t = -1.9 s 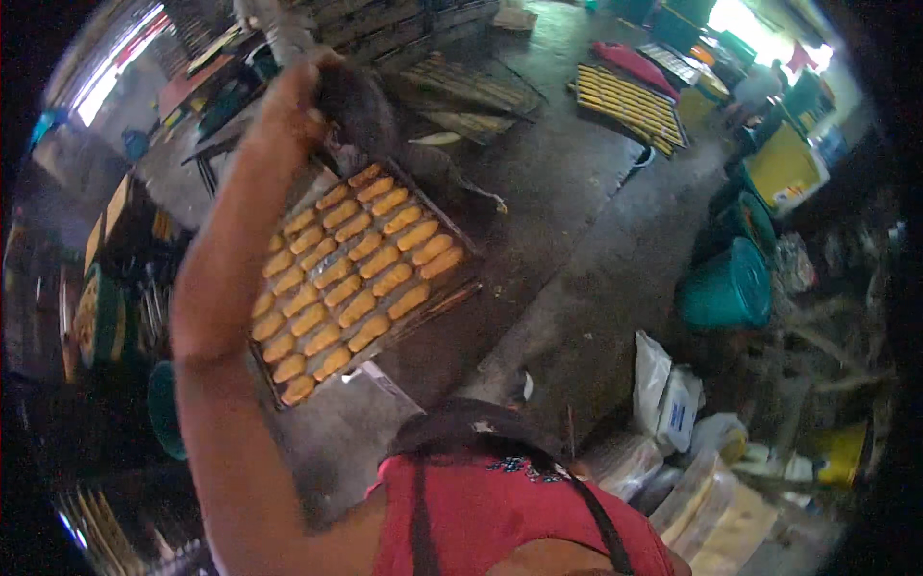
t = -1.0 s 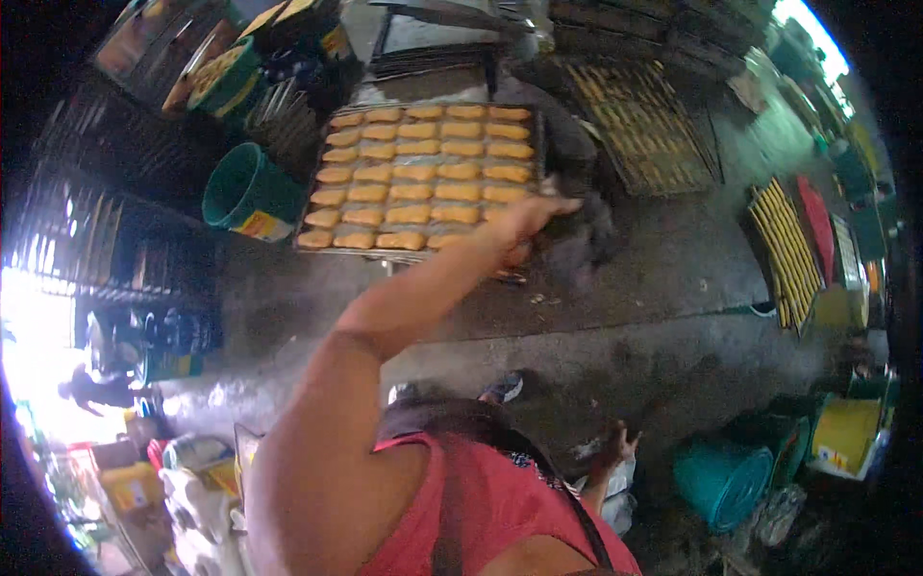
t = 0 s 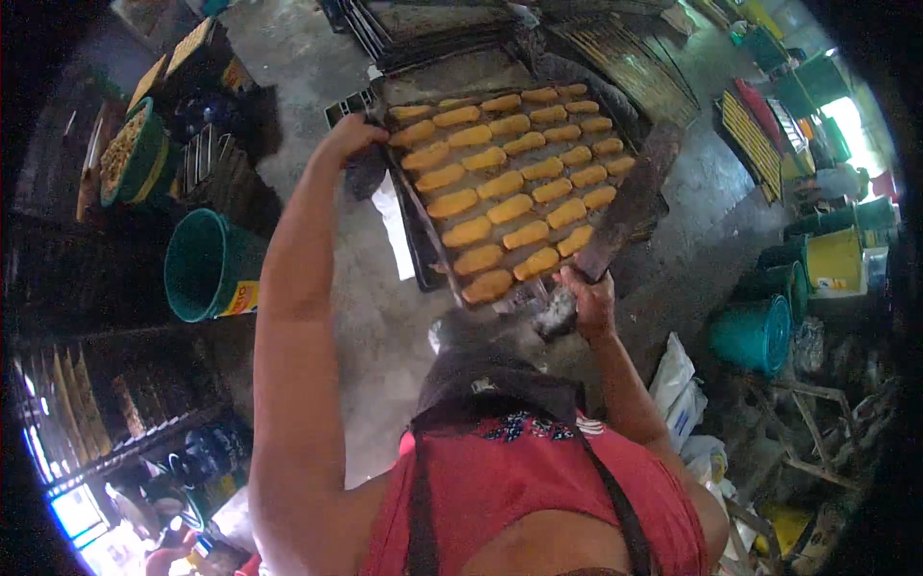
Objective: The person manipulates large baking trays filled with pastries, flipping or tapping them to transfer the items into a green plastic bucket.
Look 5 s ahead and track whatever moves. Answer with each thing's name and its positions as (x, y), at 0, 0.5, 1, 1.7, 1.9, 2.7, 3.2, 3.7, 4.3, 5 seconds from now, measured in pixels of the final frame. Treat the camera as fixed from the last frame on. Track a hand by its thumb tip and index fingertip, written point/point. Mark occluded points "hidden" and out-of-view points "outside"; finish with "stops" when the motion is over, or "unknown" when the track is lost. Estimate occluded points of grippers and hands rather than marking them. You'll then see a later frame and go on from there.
baking tray for golden-brown pastries: (512, 187) (537, 229) (526, 236) (290, 290) (280, 276) (292, 264) (294, 268) (295, 271) (289, 264) (291, 260)
long flat scraper blade: (623, 216) (673, 236) (705, 253) (288, 190) (260, 179) (310, 268) (293, 252) (268, 202) (211, 166) (179, 146)
dark rag pot holder: (365, 167) (415, 305) (401, 343) (319, 398) (298, 357) hidden hidden (300, 321) (294, 312) (297, 306)
left hand: (386, 138)/(376, 131) (405, 287)/(402, 275) (388, 325)/(395, 311) (294, 389)/(296, 383) (272, 352)/(278, 353) (266, 308)/(278, 309) (271, 313)/(280, 316) (275, 321)/(284, 329) (274, 316)/(281, 323) (277, 310)/(282, 316)
right hand: (572, 276)/(573, 262) (632, 289)/(637, 265) (636, 297)/(642, 272) (315, 220)/(317, 217) (298, 184)/(296, 174) (337, 277)/(339, 266) (316, 243)/(319, 235) (266, 156)/(271, 157) (229, 139)/(233, 141) (199, 154)/(202, 152)

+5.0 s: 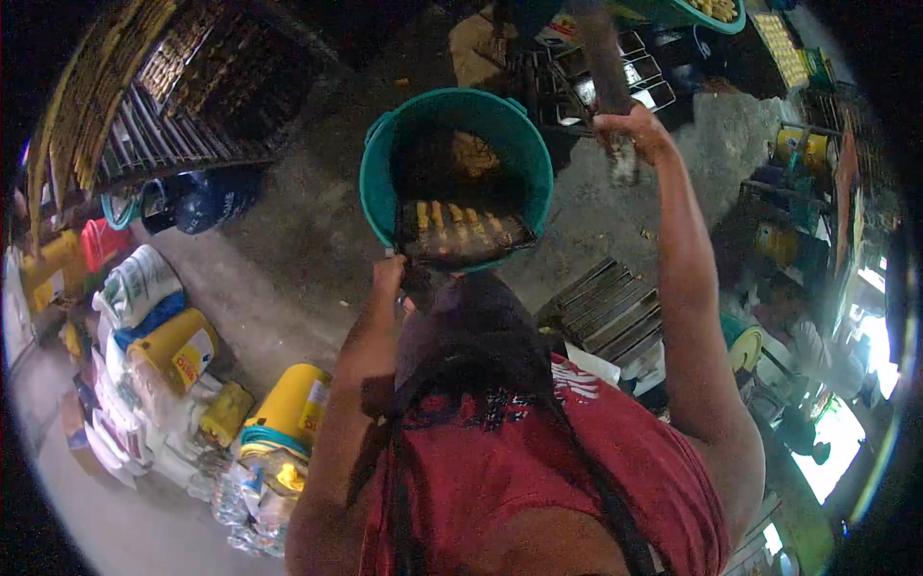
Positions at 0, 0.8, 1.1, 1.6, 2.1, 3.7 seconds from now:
long flat scraper blade: (606, 75) (519, 208) (569, 69) (577, 73) (550, 138) (522, 197)
right hand: (595, 134)/(594, 124) (576, 218)/(569, 207) (550, 149)/(558, 142) (581, 134)/(581, 123) (593, 193)/(592, 166) (561, 208)/(560, 194)

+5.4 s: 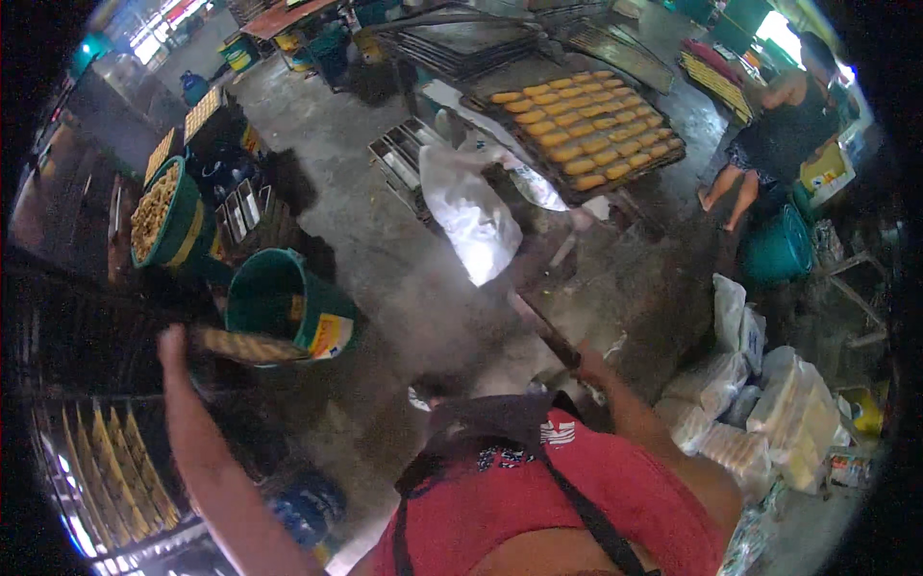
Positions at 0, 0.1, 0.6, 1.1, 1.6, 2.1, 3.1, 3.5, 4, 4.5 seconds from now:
baking tray for golden-brown pastries: (248, 347) (235, 335) (463, 115) (630, 31) (654, 52) (709, 58) hidden hidden hidden hidden
long flat scraper blade: (548, 333) (574, 343) (654, 330) hidden hidden hidden (458, 247) (428, 211) (415, 165) (352, 112)
dark rag pot holder: hidden hidden hidden (557, 29) (662, 84) (700, 156) (420, 389) (418, 407) (282, 290) (271, 274)
left hand: (188, 321)/(189, 326) (153, 294)/(151, 296) outside (585, 23)/(582, 27) (641, 75)/(637, 82) (677, 139)/(677, 135) (393, 394)/(403, 380) (401, 403)/(411, 401) (278, 277)/(283, 302) (272, 263)/(275, 285)
right hand: (579, 379)/(581, 363) (595, 383)/(595, 368) (657, 373)/(658, 365) (717, 343)/(714, 345) (738, 309)/(728, 316) (712, 273)/(705, 284) (494, 262)/(497, 261) (450, 219)/(454, 219) (415, 168)/(421, 170) (375, 98)/(373, 98)

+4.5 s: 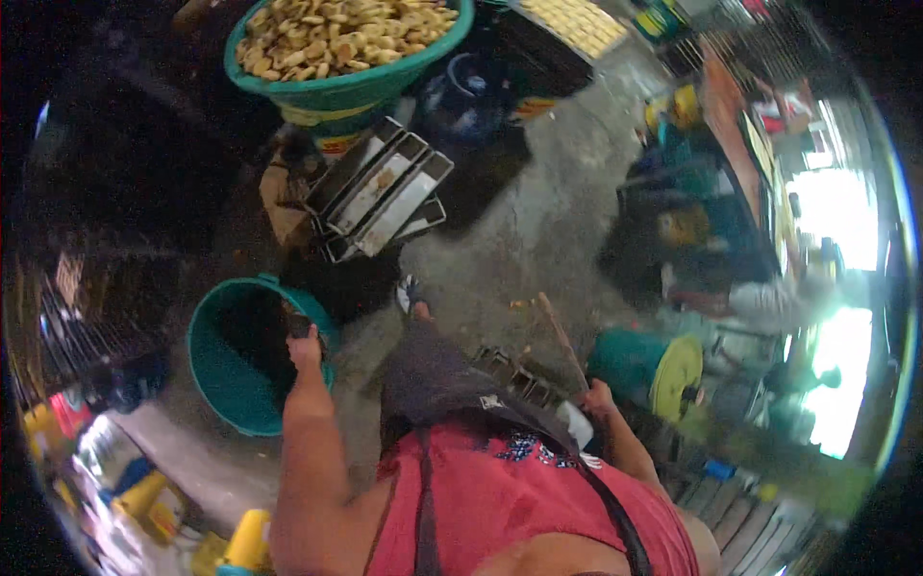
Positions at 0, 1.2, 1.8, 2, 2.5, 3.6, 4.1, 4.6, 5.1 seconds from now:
green plastic bucket with yellow label: (260, 356) (420, 318) (523, 305) stops
long flat scraper blade: (564, 346) (530, 128) (525, 174) (532, 191) (548, 234) (589, 195) (633, 124) (643, 53) (621, 47)
dark rag pot holder: (298, 325) (484, 270) (612, 334) (685, 403) hidden (644, 367) (630, 264) (590, 115) (504, 4)
left hand: (312, 327)/(288, 336) (482, 281)/(476, 280) (614, 320)/(603, 330) (690, 405)/(674, 403) (655, 481)/(633, 475) (658, 410)/(628, 392) (623, 279)/(616, 253) (573, 97)/(576, 101) outside/(489, 2)
right hand: (577, 394)/(581, 381) (561, 124)/(561, 131) (568, 157)/(558, 155) (572, 177)/(566, 176) (566, 202)/(562, 199) (617, 189)/(612, 190) (658, 163)/(654, 159) (639, 83)/(634, 84) (613, 68)/(611, 70)

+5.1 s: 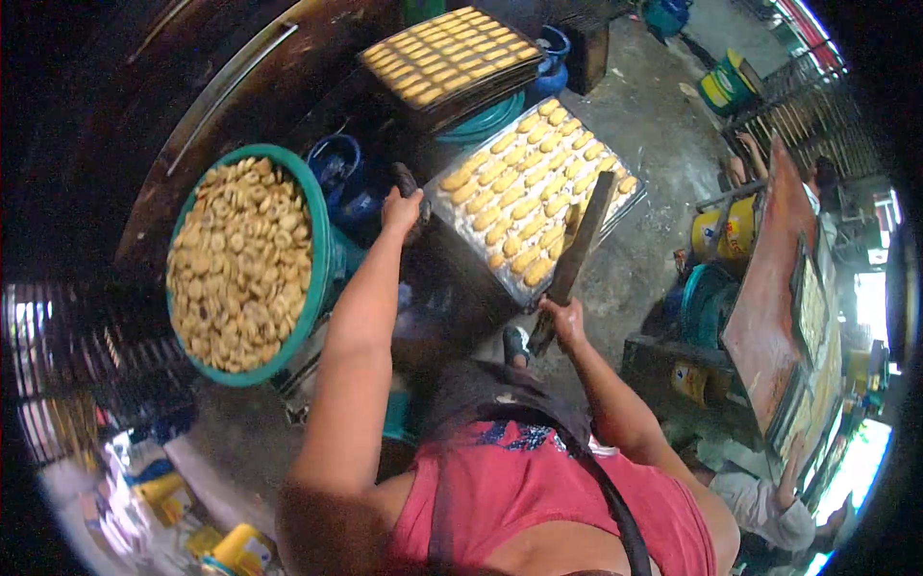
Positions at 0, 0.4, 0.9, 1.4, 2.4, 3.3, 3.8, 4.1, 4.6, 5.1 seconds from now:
floured baking tray for pale yellow pastries: (534, 197) (535, 206) (542, 209) (516, 308) (480, 299) (470, 303) (472, 298) (468, 300) (470, 299) (475, 296)
long flat scraper blade: (577, 255) (604, 266) (660, 237) (569, 220) (559, 241) (562, 284) (549, 293) (530, 278) (498, 249) (438, 226)
dark rag pot holder: (411, 199) (428, 238) (488, 336) (557, 403) (496, 362) (488, 366) (485, 356) (485, 362) (502, 362) (501, 353)
left hand: (414, 193)/(398, 192) (436, 233)/(431, 227) (493, 341)/(486, 326) (557, 397)/(548, 392) (477, 360)/(485, 353) (474, 351)/(486, 348) (469, 350)/(478, 347) (466, 352)/(474, 348) (483, 356)/(492, 352) (485, 351)/(493, 350)
right hand: (542, 298)/(544, 296) (574, 316)/(583, 312) (629, 297)/(630, 280) (600, 263)/(587, 257) (602, 282)/(598, 271) (584, 333)/(582, 321) (594, 322)/(591, 310) (587, 269)/(582, 262) (516, 198)/(515, 196) (483, 192)/(484, 191)

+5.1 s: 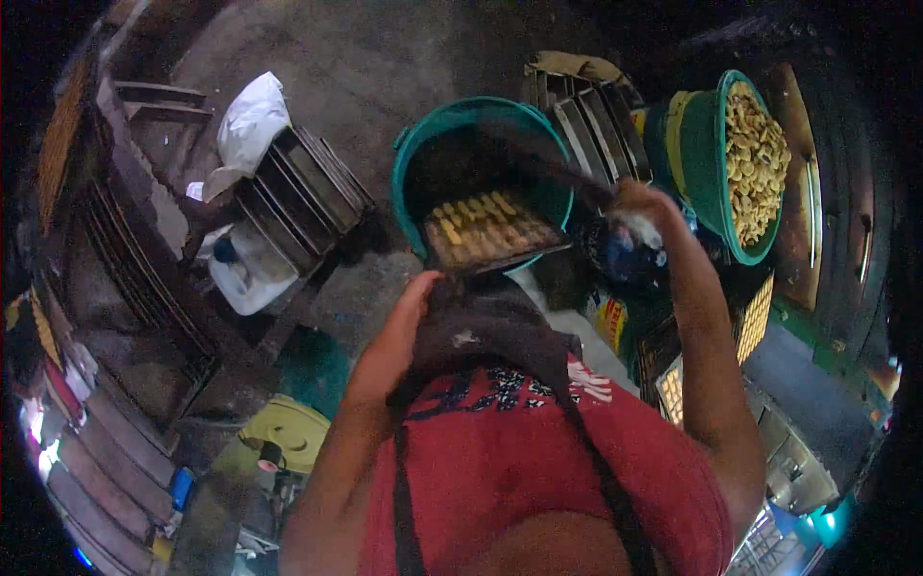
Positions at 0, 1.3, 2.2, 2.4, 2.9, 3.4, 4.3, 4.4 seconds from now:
floured baking tray for pale yellow pastries: (487, 233) (484, 237) (504, 237) (504, 236) (508, 268) (421, 330) (212, 177) (205, 185)
long flat scraper blade: (565, 173) (539, 239) (575, 99) (571, 218) (622, 241) (698, 281) (403, 65) (383, 63)
dark rag pot holder: (446, 291) (450, 299) (464, 322) (465, 318) (476, 320) (395, 447) hidden hidden
dark flat oblong board: hidden hidden hidden hidden hidden (154, 450) (85, 312) (84, 324)
left hand: (440, 274)/(442, 280) (448, 277)/(457, 282) (458, 296)/(466, 302) (453, 299)/(456, 304) (468, 305)/(471, 301) (397, 456)/(385, 431) (127, 267)/(131, 279) (123, 282)/(129, 292)
right hand: (623, 213)/(619, 212) (597, 229)/(599, 232) (613, 170)/(606, 160) (620, 212)/(621, 213) (609, 260)/(601, 261) (616, 314)/(606, 303) (408, 142)/(390, 140) (394, 148)/(379, 143)

